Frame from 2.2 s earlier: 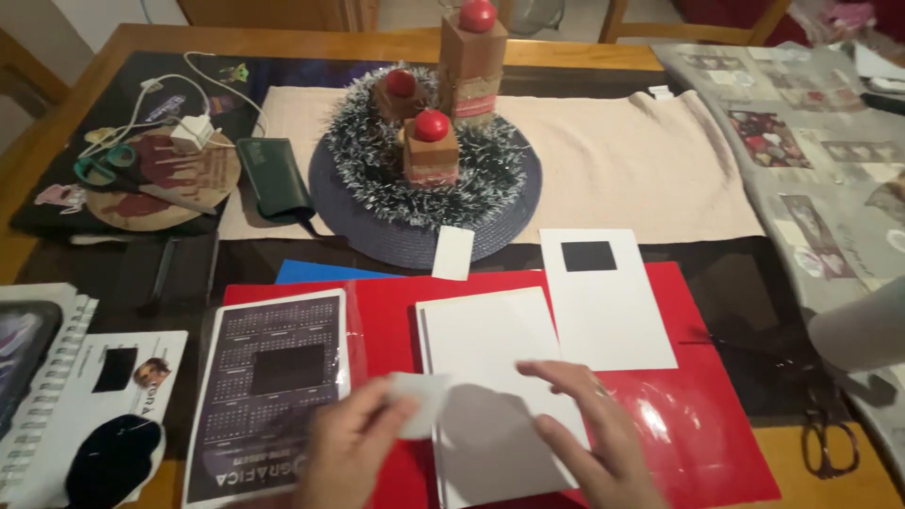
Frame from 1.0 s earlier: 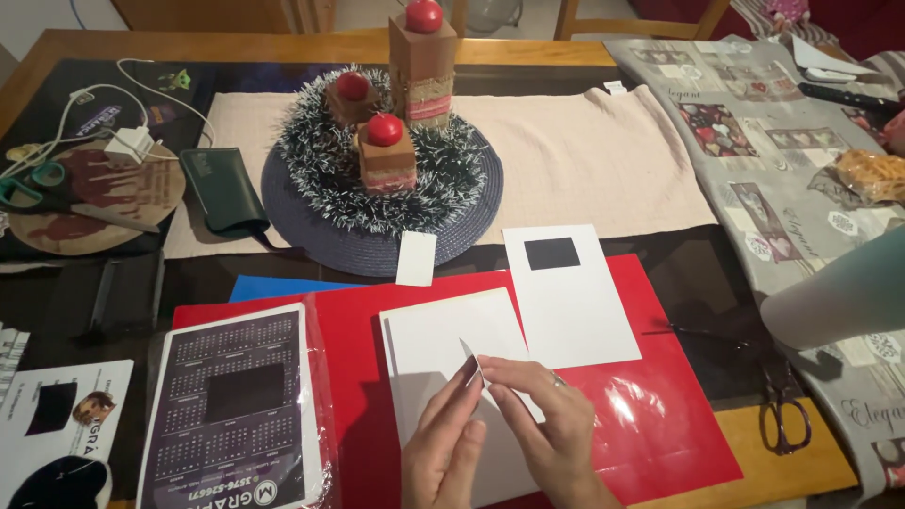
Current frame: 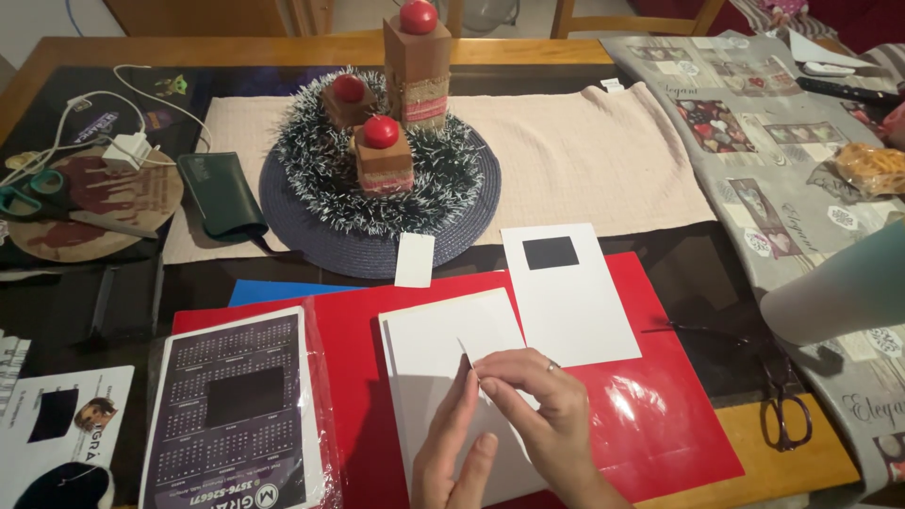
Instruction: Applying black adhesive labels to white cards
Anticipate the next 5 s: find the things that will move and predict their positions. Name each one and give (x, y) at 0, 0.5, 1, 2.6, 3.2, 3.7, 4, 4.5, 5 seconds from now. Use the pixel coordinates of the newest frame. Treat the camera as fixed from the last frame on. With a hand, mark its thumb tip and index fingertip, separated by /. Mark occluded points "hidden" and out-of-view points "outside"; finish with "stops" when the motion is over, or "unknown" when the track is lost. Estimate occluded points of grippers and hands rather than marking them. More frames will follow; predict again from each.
black adhesive label: (470, 368) (477, 380) (480, 386) (480, 378) (422, 386) (403, 395) (420, 386) (505, 365) (472, 342)
white label backing paper: hidden hidden hidden hidden (491, 315) (419, 253) stops
left hand: (489, 437)/(476, 374) (492, 450)/(477, 382) (491, 457)/(477, 386) (475, 392)/(479, 372) (385, 415)/(392, 408) (363, 420)/(368, 403) (375, 398)/(367, 359) (478, 439)/(459, 390) (469, 400)/(465, 404)
right hand: (485, 381)/(474, 376) (484, 383)/(481, 382) (486, 384)/(482, 384) (489, 397)/(483, 403) (530, 295)/(525, 309) (448, 223)/(445, 226) (475, 308)/(448, 298) (543, 358)/(543, 360) (498, 325)/(519, 341)

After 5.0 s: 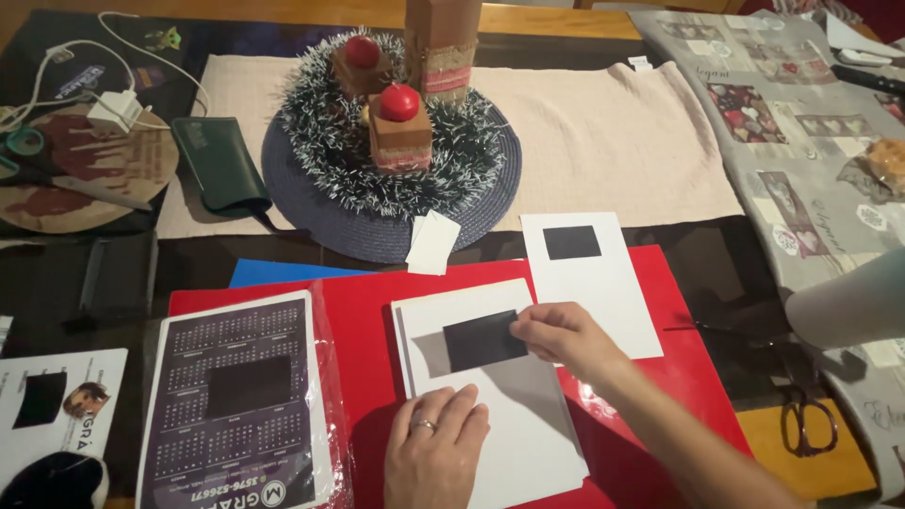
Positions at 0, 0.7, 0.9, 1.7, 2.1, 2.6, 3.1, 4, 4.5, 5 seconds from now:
black adhesive label: (485, 341) (466, 337) stops
left hand: (481, 405)/(477, 409) (485, 422)/(471, 421) (482, 430)/(471, 416) (486, 431)/(427, 362) stops
right hand: (513, 323)/(535, 342) (495, 323)/(515, 344) (495, 322)/(516, 342) (495, 321)/(520, 340) (494, 321)/(522, 344) (489, 323)/(522, 338) (487, 326)/(516, 338) (478, 328)/(523, 321) (489, 332)/(479, 317) (433, 349)/(427, 328)

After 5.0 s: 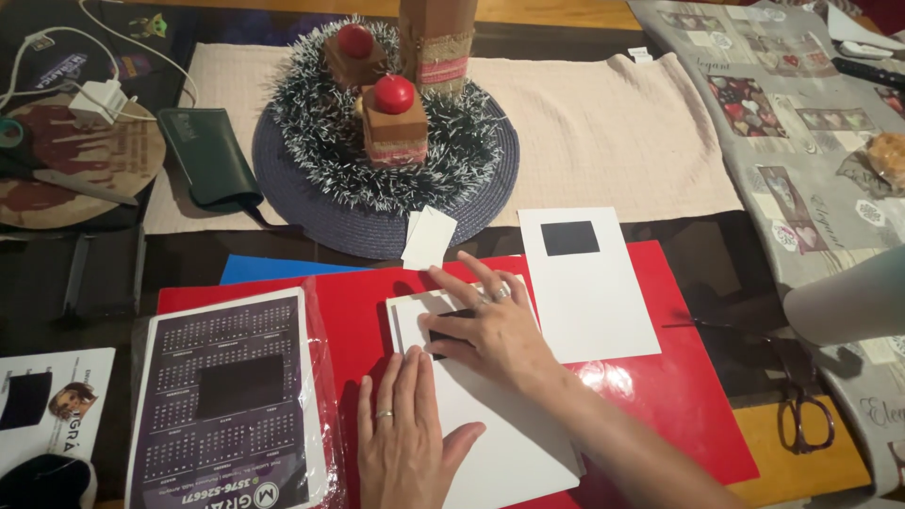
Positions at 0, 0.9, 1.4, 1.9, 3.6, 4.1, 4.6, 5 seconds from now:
black adhesive label: (455, 325) (455, 325) (455, 325) (455, 325) (485, 331) (595, 228) (581, 236) (581, 236)
white card: (485, 385) (485, 385) (485, 385) (485, 385) (505, 397) (608, 273) (593, 287) (595, 281)
left hand: (484, 424)/(422, 356) (480, 425)/(445, 367) (480, 425)/(428, 373) (478, 424)/(423, 363) unknown
right hand: (432, 345)/(427, 324) (500, 339)/(486, 311) (448, 352)/(433, 326) (511, 345)/(495, 296) (585, 413)/(584, 412) (663, 291)/(658, 297) (643, 299)/(657, 297) (650, 307)/(665, 280)

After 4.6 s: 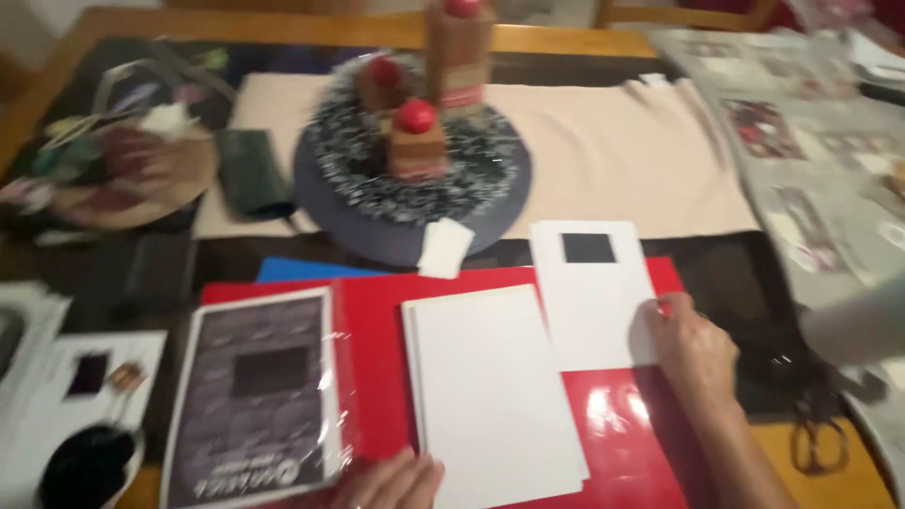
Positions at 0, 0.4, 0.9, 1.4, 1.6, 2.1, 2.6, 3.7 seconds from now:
black adhesive label: (269, 372) (277, 367) (339, 375) (500, 364) (497, 357) (499, 363) (495, 365) (488, 363)
left hand: (426, 499)/(425, 455) (279, 405)/(268, 359) (326, 397)/(327, 375) (469, 398)/(471, 370) (468, 385)/(462, 359) (510, 426)/(499, 362) (515, 436)/(493, 365) (514, 437)/(492, 369)
right hand: (652, 309)/(667, 309) (659, 317)/(674, 291) (590, 362)/(581, 326) (518, 361)/(530, 377) (506, 369)/(535, 346) (512, 379)/(508, 370) (510, 382)/(501, 375) (509, 383)/(496, 376)

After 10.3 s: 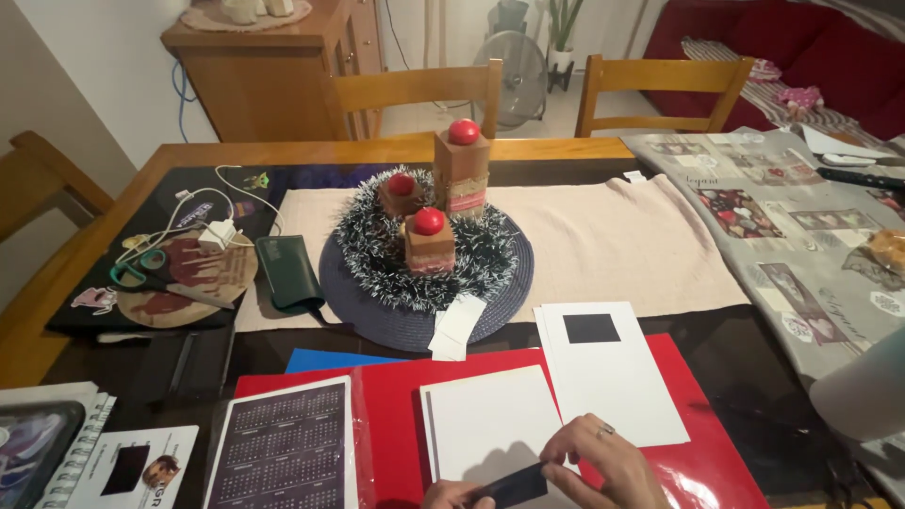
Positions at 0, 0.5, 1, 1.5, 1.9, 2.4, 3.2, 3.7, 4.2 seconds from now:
black adhesive label: (509, 488) (534, 474) (532, 434) (494, 424) stops
right hand: (545, 466)/(546, 465) (581, 455)/(583, 459) (564, 414)/(568, 426) (521, 405)/(526, 412) (517, 402)/(524, 412) (518, 402)/(520, 410) (516, 400)/(516, 411) (511, 406)/(520, 406) (513, 411)/(527, 404)

